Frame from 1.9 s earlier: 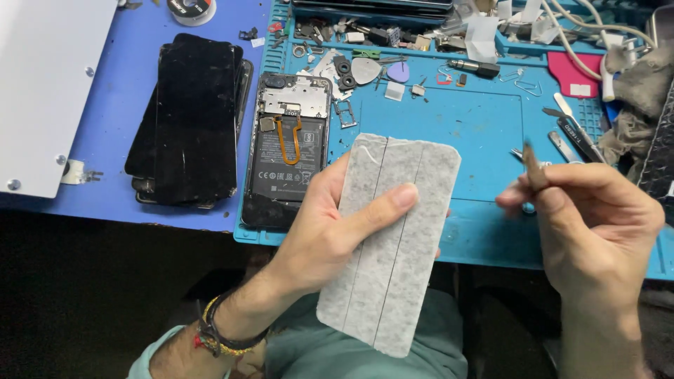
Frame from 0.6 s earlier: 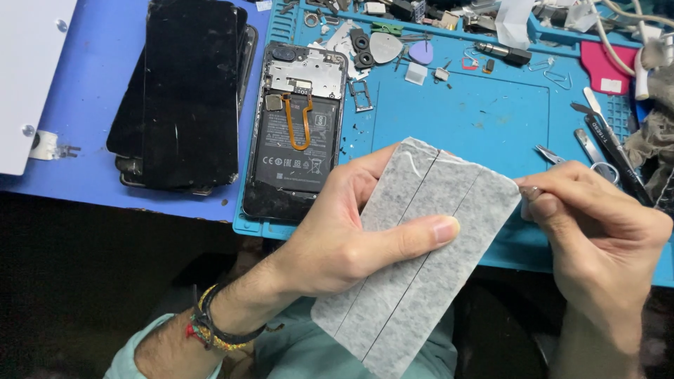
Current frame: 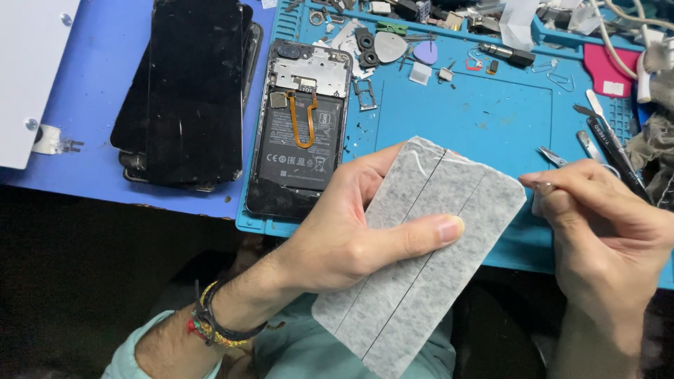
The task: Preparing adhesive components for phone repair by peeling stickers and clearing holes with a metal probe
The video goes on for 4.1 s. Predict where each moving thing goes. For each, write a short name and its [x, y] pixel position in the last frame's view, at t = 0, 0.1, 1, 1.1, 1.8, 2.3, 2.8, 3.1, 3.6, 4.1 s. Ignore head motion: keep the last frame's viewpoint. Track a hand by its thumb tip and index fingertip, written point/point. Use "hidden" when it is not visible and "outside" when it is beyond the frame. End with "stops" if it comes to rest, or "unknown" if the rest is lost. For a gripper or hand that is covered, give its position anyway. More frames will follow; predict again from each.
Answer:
thin metal scalpel: [544, 187] [540, 190] [541, 194] [558, 189] [543, 197] [548, 199] [546, 201] [550, 198] [547, 205] [521, 209]
left hand: [453, 225]/[460, 192] [457, 227]/[460, 194] [446, 219]/[451, 189] [451, 225]/[456, 194] [446, 221]/[450, 188] [450, 225]/[457, 192] [439, 213]/[441, 183] [450, 221]/[455, 192] [440, 217]/[448, 182] [440, 212]/[444, 183]
right hand: [543, 180]/[533, 176] [540, 185]/[532, 175] [540, 188]/[534, 185] [554, 179]/[544, 173] [540, 187]/[532, 184] [541, 185]/[539, 182] [546, 195]/[538, 182] [545, 183]/[540, 179] [544, 193]/[534, 186] [521, 201]/[512, 192]

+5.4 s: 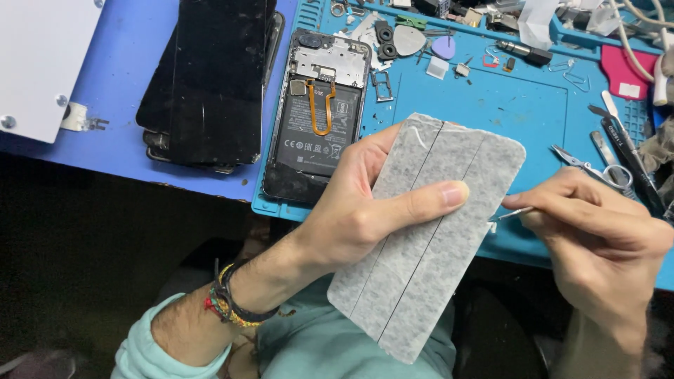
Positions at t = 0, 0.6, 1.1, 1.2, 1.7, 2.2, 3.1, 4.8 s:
thin metal scalpel: [522, 212] [521, 218] [519, 218] [519, 219] [515, 221] [542, 216] [509, 231] [618, 226]
right hand: [522, 206]/[516, 198] [519, 208]/[511, 198] [519, 207]/[512, 202] [516, 210]/[511, 200] [512, 205]/[511, 204] [534, 201]/[528, 194] [512, 214]/[503, 213] [610, 226]/[599, 194]

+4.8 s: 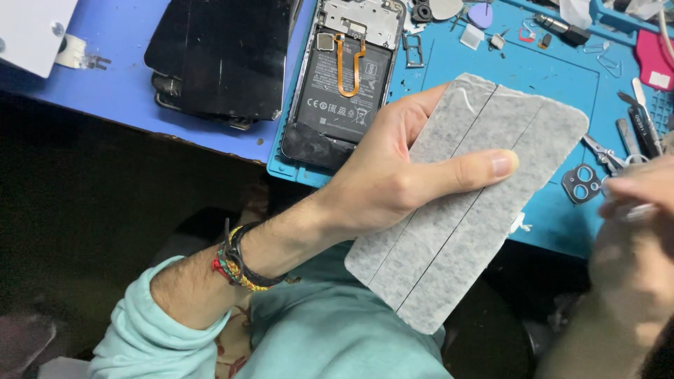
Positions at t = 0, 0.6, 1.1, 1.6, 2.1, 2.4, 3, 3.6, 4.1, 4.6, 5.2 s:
thin metal scalpel: [637, 213] [536, 221] [539, 224] [534, 220] [547, 226] [528, 228] [543, 226] [516, 229] [512, 224] [572, 234] [527, 220]
left hand: [505, 166]/[514, 135] [505, 166]/[510, 140] [504, 162]/[507, 138] [499, 155]/[498, 133] [503, 157]/[502, 135] [501, 162]/[499, 135] [503, 158]/[504, 132] [499, 151]/[501, 128] [499, 147]/[507, 122] [501, 151]/[506, 120] [497, 141]/[500, 115]
right hand: [630, 212]/[620, 180] [547, 205]/[535, 202] [547, 198]/[533, 204] [544, 195]/[525, 201] [562, 208]/[545, 198] [538, 207]/[520, 210] [559, 199]/[540, 201] [532, 207]/[519, 207] [522, 194]/[508, 199] [586, 202]/[559, 202] [532, 205]/[515, 200]

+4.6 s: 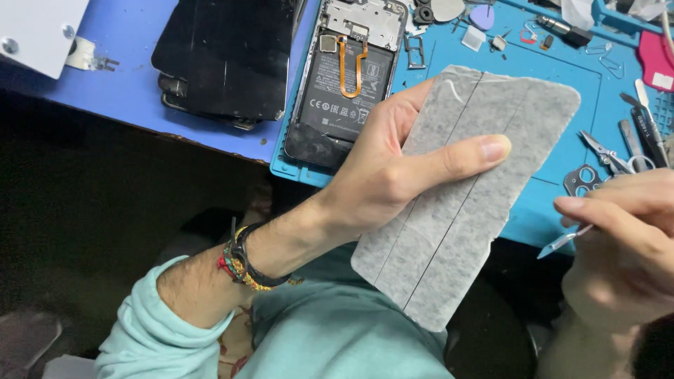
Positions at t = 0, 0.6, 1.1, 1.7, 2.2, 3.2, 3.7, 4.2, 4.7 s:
grey mottled adhesive sheet with two black lines: [463, 195] [463, 189] [467, 189] [462, 185] [470, 193] [470, 192] [471, 195] [466, 195] [480, 196]
thin metal scalpel: [573, 235] [528, 221] [539, 228] [513, 227] [523, 229] [523, 229] [518, 234] [512, 254] [535, 237]
left hand: [500, 151]/[506, 121] [497, 141]/[500, 115] [501, 144]/[507, 109] [497, 139]/[508, 109] [505, 149]/[508, 121] [503, 150]/[505, 122] [504, 155]/[509, 130] [499, 155]/[508, 127] [518, 165]/[517, 137]
right hand: [587, 202]/[560, 203] [533, 205]/[517, 200] [562, 192]/[540, 200] [543, 214]/[522, 202] [534, 210]/[521, 209] [531, 216]/[520, 207] [522, 226]/[514, 211] [525, 241]/[506, 229] [556, 218]/[535, 208]

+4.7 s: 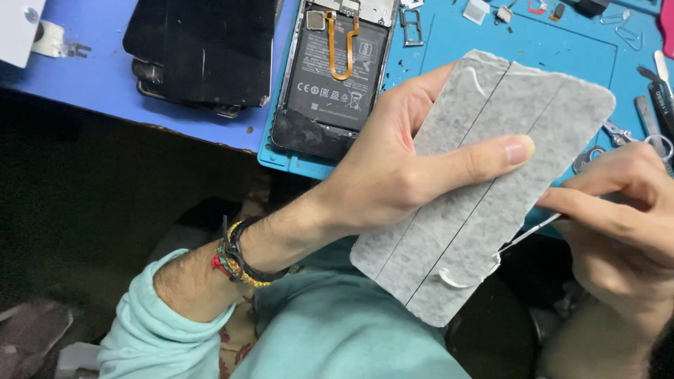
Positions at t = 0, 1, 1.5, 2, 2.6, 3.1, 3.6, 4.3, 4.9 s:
grey mottled adhesive sheet with two black lines: [480, 186] [465, 178] [463, 175] [464, 178] [463, 177] [464, 179] [464, 180] [464, 177] [469, 167]
thin metal scalpel: [540, 226] [544, 245] [545, 254] [620, 229] [555, 233] [627, 241] [551, 233] [626, 234] [525, 200]
left hand: [523, 152]/[522, 120] [506, 126]/[507, 100] [502, 108]/[511, 79] [503, 114]/[515, 87] [499, 111]/[514, 86] [500, 114]/[513, 90] [503, 112]/[512, 89] [499, 109]/[506, 89] [493, 89]/[497, 60]

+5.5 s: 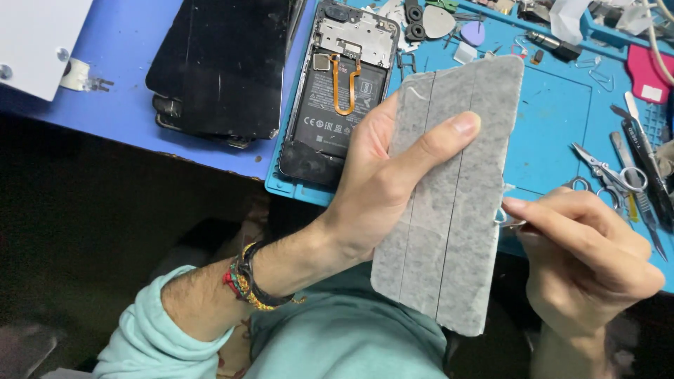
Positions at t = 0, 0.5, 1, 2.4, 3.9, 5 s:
grey mottled adhesive sheet with two black lines: [449, 196] [460, 196] [462, 197] [598, 135] [591, 146] [633, 135]
thin metal scalpel: [518, 223] [524, 221] [524, 226] [636, 203] [616, 215] [629, 207]
left hand: [467, 120]/[477, 102] [478, 124]/[489, 107] [481, 130]/[489, 109] [672, 67]/[640, 56] [661, 81]/[636, 67] outside/[671, 53]
right hand: [524, 211]/[520, 203] [527, 214]/[526, 199] [522, 216]/[523, 205] [645, 199]/[646, 185] [618, 195]/[621, 192] [623, 195]/[626, 188]

